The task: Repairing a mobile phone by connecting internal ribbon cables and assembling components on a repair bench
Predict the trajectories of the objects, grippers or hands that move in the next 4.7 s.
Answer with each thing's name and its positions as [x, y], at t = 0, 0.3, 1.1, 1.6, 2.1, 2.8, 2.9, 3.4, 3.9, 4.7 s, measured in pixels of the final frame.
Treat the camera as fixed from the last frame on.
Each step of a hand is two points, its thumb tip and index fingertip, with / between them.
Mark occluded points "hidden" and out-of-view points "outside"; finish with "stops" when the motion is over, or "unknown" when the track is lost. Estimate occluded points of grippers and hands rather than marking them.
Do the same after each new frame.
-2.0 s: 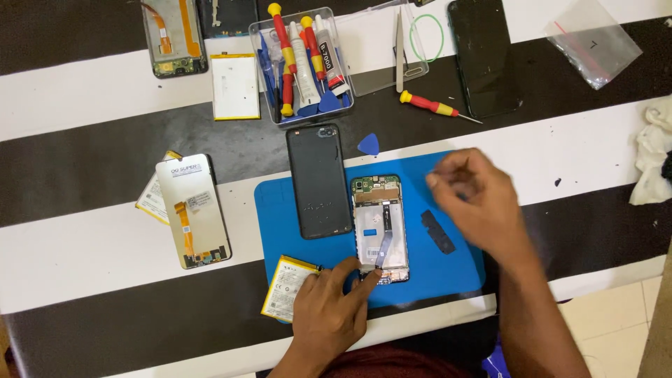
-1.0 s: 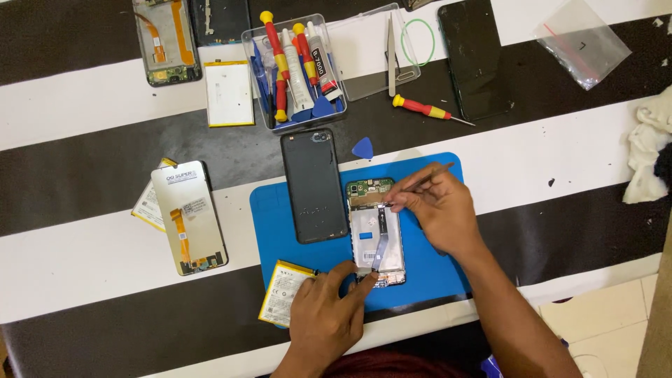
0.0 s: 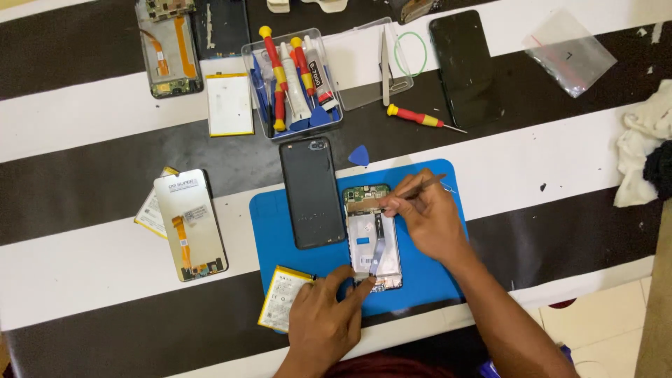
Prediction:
silver metal tweezers: [416, 190] [415, 190] [415, 234] [414, 228] [411, 222] [411, 247] [411, 249] [409, 263] [409, 270] [445, 203]
left hand: [356, 297]/[370, 278] [356, 297]/[371, 278] [359, 299]/[367, 270] [363, 302]/[375, 271] [365, 307]/[377, 275] [366, 306]/[376, 277] [366, 306]/[376, 277] [360, 301]/[368, 278] [361, 303]/[372, 280] [365, 306]/[372, 281]
right hand: [389, 197]/[400, 198] [388, 199]/[398, 196] [393, 239]/[398, 237] [392, 232]/[397, 227] [388, 225]/[395, 222] [389, 253]/[393, 246] [390, 255]/[392, 251] [389, 269]/[389, 264] [385, 279]/[389, 275] [444, 219]/[450, 205]

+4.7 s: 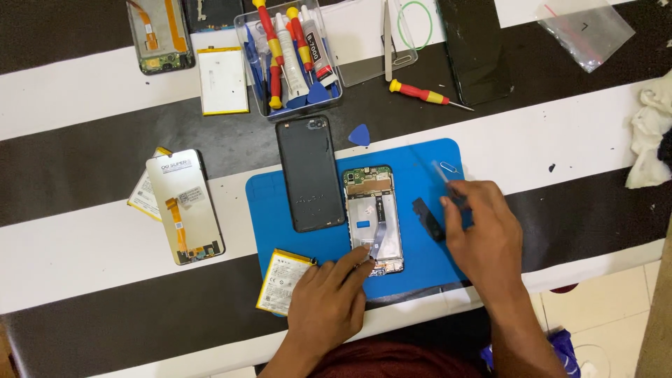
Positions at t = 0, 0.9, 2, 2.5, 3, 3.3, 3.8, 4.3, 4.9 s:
silver metal tweezers: [447, 183] [430, 176] stops
right hand: [447, 200]/[453, 185] [382, 268]/[374, 258] [376, 267]/[375, 259] [379, 280]/[374, 259] [377, 284]/[372, 265] [389, 284]/[373, 268] [385, 279]/[376, 266] [388, 239]/[380, 223] [388, 264]/[373, 250]

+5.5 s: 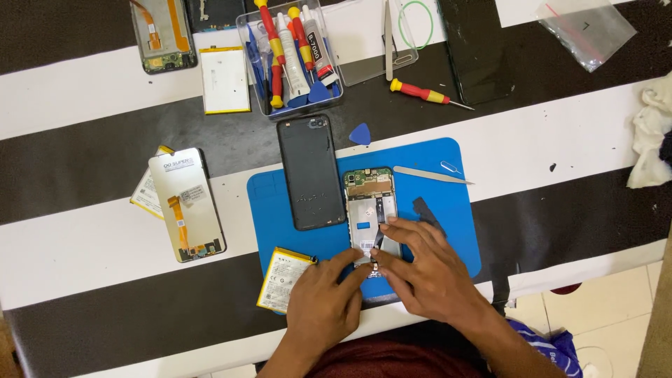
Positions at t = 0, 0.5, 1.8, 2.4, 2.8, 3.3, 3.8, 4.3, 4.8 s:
left hand: [358, 286]/[370, 266] [353, 281]/[363, 258] [360, 280]/[363, 264] [361, 283]/[364, 266] [360, 284]/[367, 264] [360, 286]/[369, 266] [362, 285]/[368, 267] [359, 281]/[365, 266] [374, 289]/[367, 269]
right hand: [383, 270]/[372, 252] [375, 267]/[378, 259] [375, 269]/[375, 258] [375, 267]/[386, 228] [377, 269]/[378, 232] [377, 271]/[377, 232] [383, 268]/[379, 241] [390, 269]/[374, 258] [390, 278]/[369, 263]

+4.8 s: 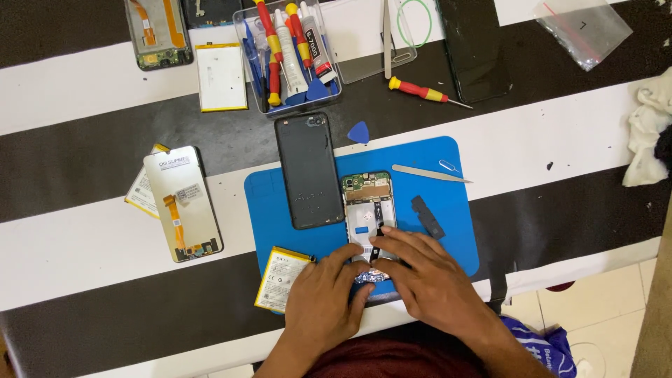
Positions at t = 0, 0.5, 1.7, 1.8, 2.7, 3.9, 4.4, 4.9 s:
left hand: [373, 287]/[367, 267] [373, 286]/[366, 265] [373, 284]/[374, 260] [374, 287]/[376, 263] [367, 281]/[371, 260] [367, 282]/[370, 256] [359, 284]/[368, 265] [372, 275]/[369, 264]
right hand: [389, 276]/[369, 261] [408, 259]/[390, 244] [393, 236]/[380, 217] [389, 234]/[378, 211] [378, 225]/[378, 214] [374, 227]/[377, 202] [374, 243]/[377, 199] [375, 246]/[378, 201]

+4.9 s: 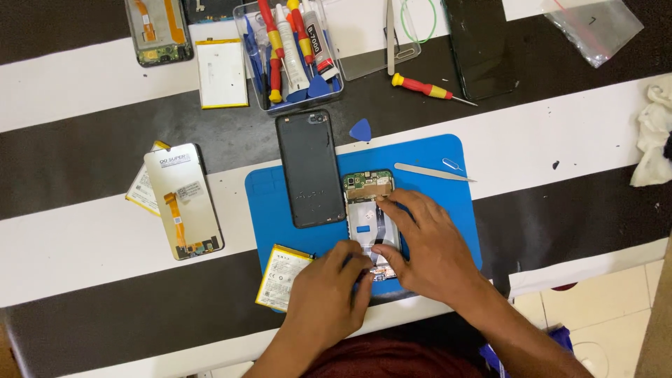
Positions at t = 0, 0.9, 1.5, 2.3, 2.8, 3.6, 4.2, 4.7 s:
left hand: [372, 276]/[370, 264] [371, 268]/[366, 263] [368, 270]/[366, 265] [368, 267]/[368, 267] [369, 269]/[367, 266] [370, 265]/[365, 265] [369, 267]/[367, 265] [364, 262]/[360, 263]
right hand: [375, 246]/[379, 201] [377, 245]/[377, 200] [376, 246]/[378, 201] [377, 246]/[380, 220] [383, 239]/[377, 221] stops

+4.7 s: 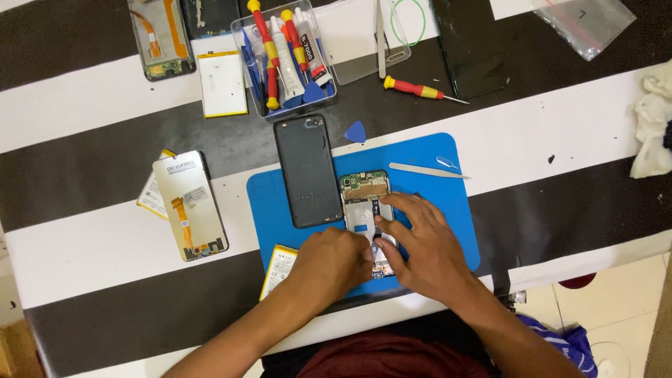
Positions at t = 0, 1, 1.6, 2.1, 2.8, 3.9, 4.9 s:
left hand: [363, 261]/[361, 262] [364, 279]/[363, 281] [372, 302]/[375, 270] [370, 306]/[374, 268] [375, 302]/[376, 270] [362, 301]/[371, 269] [363, 303]/[373, 270]

